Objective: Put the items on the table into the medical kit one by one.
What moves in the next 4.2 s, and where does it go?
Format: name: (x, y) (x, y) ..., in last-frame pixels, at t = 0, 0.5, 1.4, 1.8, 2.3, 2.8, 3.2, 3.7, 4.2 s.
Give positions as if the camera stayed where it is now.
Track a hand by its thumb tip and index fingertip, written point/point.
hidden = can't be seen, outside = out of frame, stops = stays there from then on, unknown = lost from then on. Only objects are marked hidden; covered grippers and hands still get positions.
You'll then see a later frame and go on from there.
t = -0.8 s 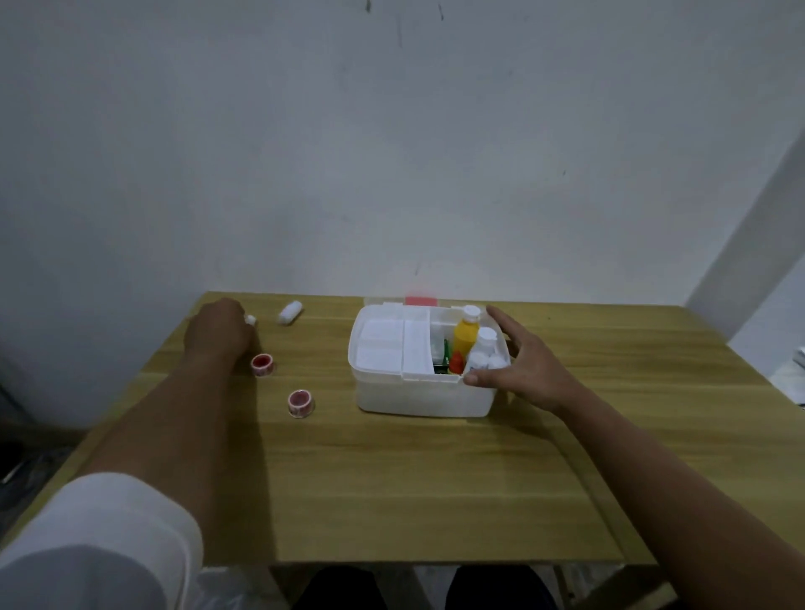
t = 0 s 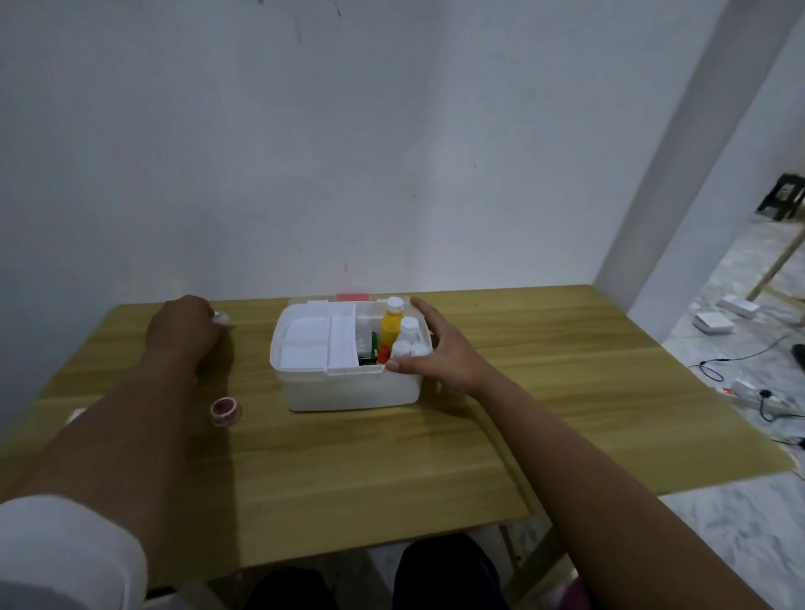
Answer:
small white gauze roll: (220, 319) (292, 298) (314, 327) stops
red and white tape roll: hidden hidden hidden hidden (180, 373) (197, 375) (253, 317) (316, 339) (316, 347)
red and white tape roll: (224, 411) (224, 411) (207, 397) (199, 391) (182, 386) (183, 386) hidden hidden hidden
left hand: (222, 318)/(210, 328) (300, 308)/(284, 301) (257, 393)/(227, 384) (214, 394)/(207, 390) (210, 389)/(185, 366) (206, 379)/(195, 373) (267, 322)/(254, 312) (324, 348)/(314, 336) (316, 352)/(302, 329)

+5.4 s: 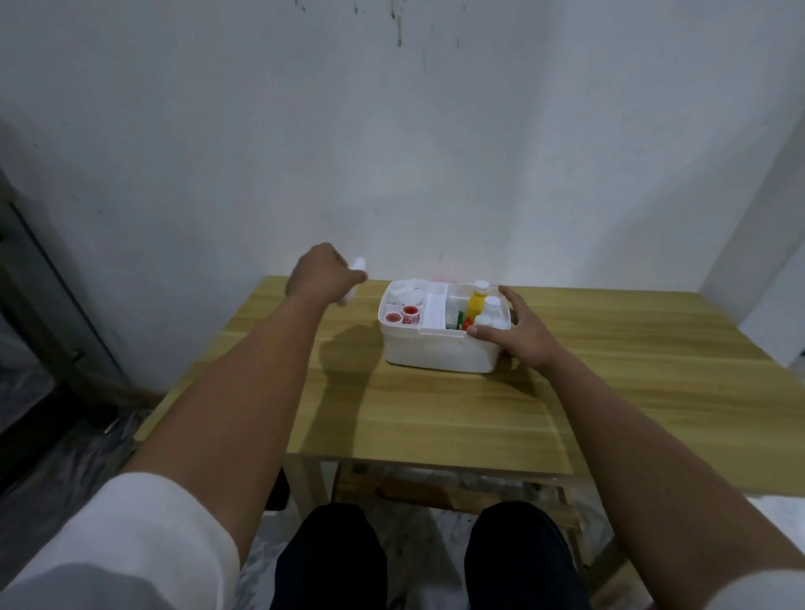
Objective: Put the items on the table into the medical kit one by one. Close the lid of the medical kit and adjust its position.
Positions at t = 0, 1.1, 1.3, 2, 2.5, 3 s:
long white bandage roll: (352, 280) (433, 306) stops
white medical kit with clear lid and red latch: (444, 328) (444, 328) (442, 325) (440, 329) (446, 322) (457, 286)
left hand: (364, 274)/(345, 275) (400, 249)/(390, 284) (396, 227)/(390, 262) (423, 286)/(400, 280) (441, 337)/(402, 279) (442, 274)/(413, 255)
right hand: (470, 331)/(497, 286) (500, 255)/(492, 295) (506, 238)/(494, 282) (457, 304)/(488, 281) (449, 333)/(498, 278) (472, 276)/(510, 251)

